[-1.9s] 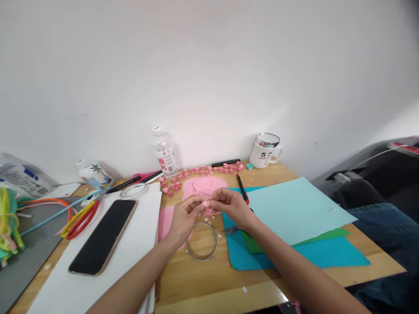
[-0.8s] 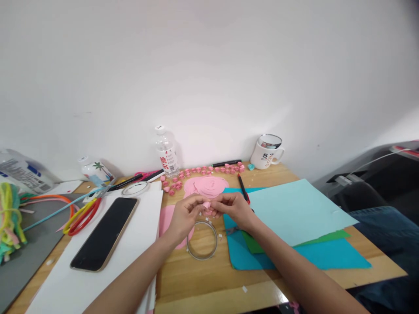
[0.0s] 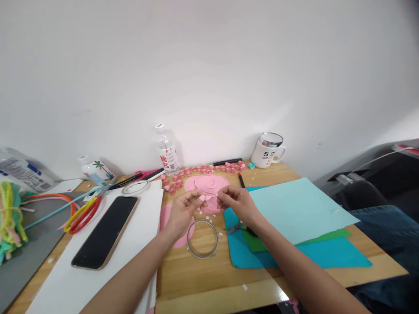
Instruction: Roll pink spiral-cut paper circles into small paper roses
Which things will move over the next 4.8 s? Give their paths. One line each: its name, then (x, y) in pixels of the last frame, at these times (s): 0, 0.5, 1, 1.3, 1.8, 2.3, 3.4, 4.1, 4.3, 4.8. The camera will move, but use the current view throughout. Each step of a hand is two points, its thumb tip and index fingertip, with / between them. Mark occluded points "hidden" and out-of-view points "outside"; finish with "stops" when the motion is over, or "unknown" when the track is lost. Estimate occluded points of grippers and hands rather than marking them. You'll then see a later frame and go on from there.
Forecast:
small pink paper rose: (202, 199) (208, 199) (208, 200) (208, 201) (207, 204) (210, 215) (205, 205) (207, 204) (207, 203) (220, 189)
left hand: (206, 199)/(207, 196) (205, 201)/(207, 197) (207, 203)/(209, 200) (207, 204)/(209, 201) (209, 206)/(209, 204) (213, 218)/(214, 216) (209, 205)/(213, 203) (210, 206)/(213, 203) (211, 205)/(212, 202) (205, 199)/(202, 194)
right hand: (217, 195)/(219, 205) (216, 202)/(214, 199) (217, 202)/(212, 201) (216, 203)/(210, 205) (215, 204)/(210, 206) (213, 217)/(212, 212) (210, 206)/(206, 206) (211, 207)/(206, 207) (212, 206)/(207, 206) (224, 189)/(222, 190)

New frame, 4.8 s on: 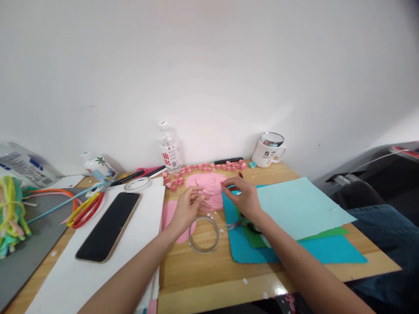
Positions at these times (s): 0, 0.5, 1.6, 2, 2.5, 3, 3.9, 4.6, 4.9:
small pink paper rose: (223, 186) (246, 170) stops
pink spiral-cut paper circle: (208, 182) (208, 182) (208, 182) (205, 185) (207, 189) (224, 183) (216, 173) (203, 199) (207, 205)
left hand: (208, 195)/(204, 191) (202, 195)/(204, 189) (189, 188)/(188, 182) (195, 187)/(196, 189) (202, 192)/(202, 191) (195, 186)/(199, 190) (189, 182)/(205, 191) (204, 194)/(205, 187) (207, 196)/(207, 189)
right hand: (226, 186)/(224, 187) (247, 171)/(249, 171) (214, 190)/(210, 184) (212, 185)/(211, 188) (219, 186)/(218, 176) (222, 182)/(220, 185) (222, 161)/(225, 166) (214, 182)/(210, 176) (209, 195)/(208, 190)

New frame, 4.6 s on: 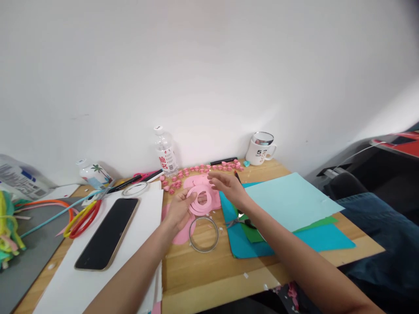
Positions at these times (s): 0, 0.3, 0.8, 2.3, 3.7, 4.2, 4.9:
pink spiral-cut paper circle: (201, 200) (205, 205) (204, 210) (206, 215) stops
left hand: (202, 194)/(202, 187) (204, 196)/(204, 190) (202, 192)/(203, 191) (204, 193)/(204, 197) stops
right hand: (211, 182)/(206, 177) (206, 195)/(205, 190) (210, 193)/(206, 193) stops

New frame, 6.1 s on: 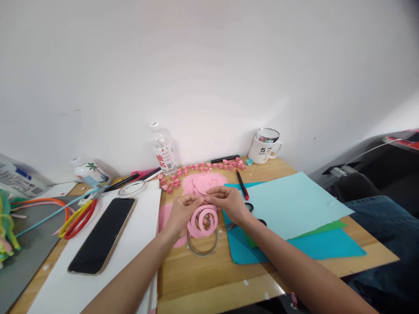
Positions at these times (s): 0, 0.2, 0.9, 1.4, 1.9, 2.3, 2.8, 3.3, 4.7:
pink spiral-cut paper circle: (205, 219) (205, 219) (205, 219) (205, 219) (206, 223) (210, 227) (220, 245) (225, 245) (230, 234)
left hand: (206, 199)/(202, 203) (206, 199)/(203, 203) (205, 199)/(203, 201) (205, 199)/(203, 201) (207, 201)/(207, 205) (209, 203)/(210, 213) (214, 212)/(209, 225) (211, 206)/(214, 214) (208, 202)/(207, 186)
right hand: (208, 199)/(208, 194) (208, 199)/(208, 193) (209, 200)/(208, 192) (209, 200)/(208, 192) (208, 207)/(208, 195) (207, 212)/(208, 200) (207, 230)/(200, 204) (209, 207)/(207, 203) (218, 186)/(218, 183)

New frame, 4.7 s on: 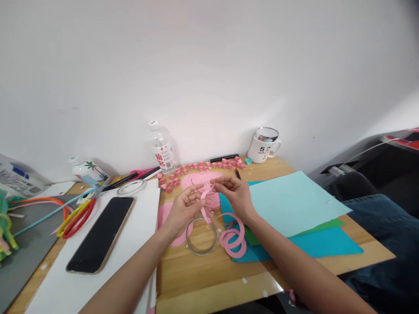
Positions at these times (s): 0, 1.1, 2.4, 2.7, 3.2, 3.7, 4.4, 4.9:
pink spiral-cut paper circle: (229, 233) (204, 199) (200, 200) (200, 200) (200, 200) (201, 201) stops
left hand: (207, 201)/(206, 185) (198, 192)/(198, 185) (198, 194)/(198, 187) (198, 193)/(198, 186) (198, 192)/(196, 185) (199, 195)/(199, 188) (203, 196)/(207, 200) (202, 195)/(209, 201)
right hand: (217, 185)/(216, 182) (218, 185)/(218, 183) (219, 183)/(221, 180) (220, 183)/(221, 183) (220, 183)/(221, 180) (220, 183)/(220, 182) (213, 193)/(213, 188) (213, 192)/(211, 189)

